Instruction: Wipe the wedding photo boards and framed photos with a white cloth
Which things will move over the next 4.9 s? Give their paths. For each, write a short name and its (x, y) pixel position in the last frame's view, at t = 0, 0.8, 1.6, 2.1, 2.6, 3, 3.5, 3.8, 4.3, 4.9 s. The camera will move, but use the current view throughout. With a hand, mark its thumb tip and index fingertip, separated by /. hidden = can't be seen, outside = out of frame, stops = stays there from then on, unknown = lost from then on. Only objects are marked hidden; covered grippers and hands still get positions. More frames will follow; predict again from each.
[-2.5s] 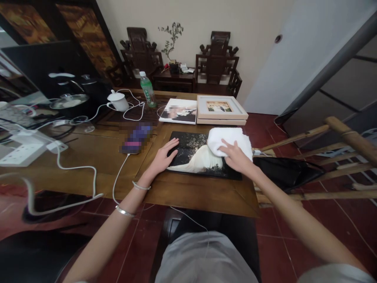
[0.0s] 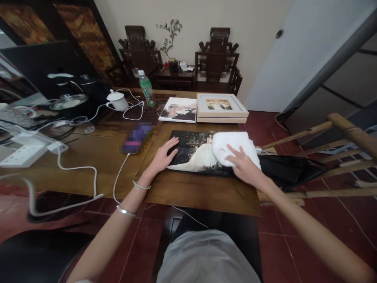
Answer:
white folded cloth: (235, 149) (230, 138) (230, 178) (225, 139) (225, 139) (225, 177) (218, 141) (218, 132) (214, 172) (213, 138)
right hand: (238, 166)/(224, 163) (233, 150)/(218, 148) (233, 202)/(216, 201) (225, 152)/(211, 148) (223, 151)/(210, 145) (225, 201)/(208, 198) (216, 154)/(202, 149) (214, 141)/(202, 135) (211, 193)/(195, 189) (210, 151)/(198, 146)

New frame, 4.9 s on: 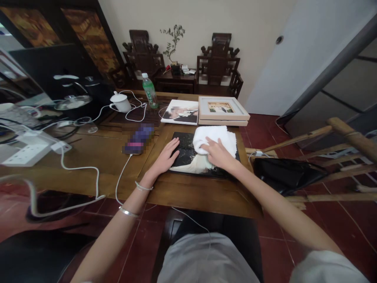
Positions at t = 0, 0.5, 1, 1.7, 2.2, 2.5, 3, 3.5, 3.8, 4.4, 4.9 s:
white folded cloth: (214, 141) (213, 144) (209, 171) (208, 134) (196, 163) (212, 147) (189, 132) (234, 139) (238, 169) (230, 136) (235, 158)
left hand: (179, 151)/(182, 141) (179, 150)/(182, 141) (179, 150)/(182, 141) (178, 147)/(181, 140) (173, 145)/(177, 135) (180, 150)/(181, 141) stops
right hand: (212, 153)/(199, 148) (210, 159)/(196, 154) (204, 190)/(192, 191) (202, 145)/(190, 140) (201, 182)/(186, 188) (215, 164)/(199, 163) (183, 141)/(172, 136) (237, 151)/(224, 145) (246, 193)/(228, 194) (233, 148)/(219, 146) (238, 179)/(222, 177)

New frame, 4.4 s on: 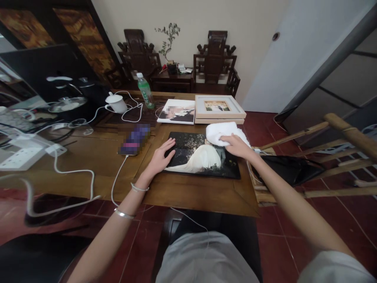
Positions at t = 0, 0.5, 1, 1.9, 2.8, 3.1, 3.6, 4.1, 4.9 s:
white folded cloth: (227, 134) (232, 157) (229, 148) (235, 168) (233, 162) (233, 168) (228, 132) (236, 176) (223, 137)
right hand: (230, 147)/(217, 144) (236, 177)/(220, 175) (234, 165)/(218, 162) (242, 192)/(224, 192) (238, 182)/(222, 181) (241, 191)/(223, 193) (232, 144)/(220, 143) (243, 200)/(227, 201) (223, 150)/(209, 144)

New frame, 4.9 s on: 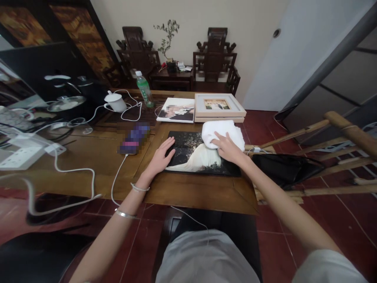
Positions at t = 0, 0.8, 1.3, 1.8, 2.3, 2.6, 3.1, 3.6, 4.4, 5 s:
white folded cloth: (223, 135) (215, 140) (215, 139) (207, 161) (209, 133) (206, 162) (201, 144) (183, 153) (190, 133) (225, 136)
left hand: (176, 149)/(177, 140) (176, 149)/(177, 140) (176, 149)/(178, 140) (175, 148)/(176, 139) (174, 148)/(178, 140) (172, 148)/(178, 140) (172, 148)/(178, 140) (158, 141)/(165, 131) (174, 150)/(176, 141) unknown
right hand: (222, 148)/(209, 143) (217, 155)/(202, 152) (215, 154)/(201, 150) (207, 180)/(192, 179) (206, 144)/(194, 139) (200, 180)/(188, 178) (198, 158)/(184, 156) (180, 170)/(168, 171) (184, 142)/(172, 135) (228, 151)/(214, 149)

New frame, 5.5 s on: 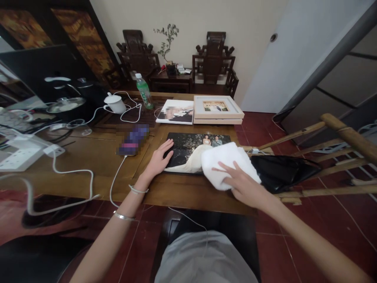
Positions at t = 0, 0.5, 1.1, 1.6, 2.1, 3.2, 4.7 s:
white folded cloth: (229, 165) (228, 132) (233, 174) (225, 133) (230, 171) (220, 168) (208, 170)
right hand: (239, 188)/(220, 190) (232, 143)/(219, 140) (242, 199)/(223, 201) (228, 144)/(214, 141) (236, 197)/(218, 196) (220, 190)/(205, 187) (202, 190)/(191, 191)

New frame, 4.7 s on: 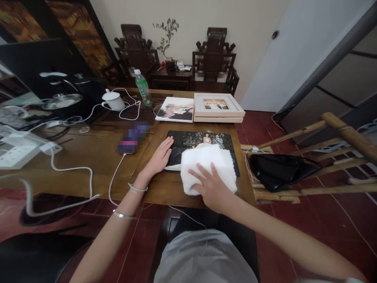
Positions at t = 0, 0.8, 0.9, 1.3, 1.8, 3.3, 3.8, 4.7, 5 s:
white folded cloth: (208, 169) (209, 135) (206, 144) (201, 167) (207, 131) (186, 159) (208, 134) (229, 138) (232, 169)
left hand: (172, 149)/(176, 140) (172, 149)/(176, 140) (172, 149)/(176, 140) (172, 148)/(176, 140) (172, 149)/(176, 140) (161, 143)/(169, 133) (174, 148)/(176, 140) stops
right hand: (202, 188)/(191, 190) (206, 147)/(194, 143) (204, 159)/(190, 156) (198, 187)/(184, 187) (203, 141)/(193, 136) (187, 177)/(173, 182) (206, 145)/(195, 142) (232, 152)/(218, 148) (243, 193)/(227, 197)

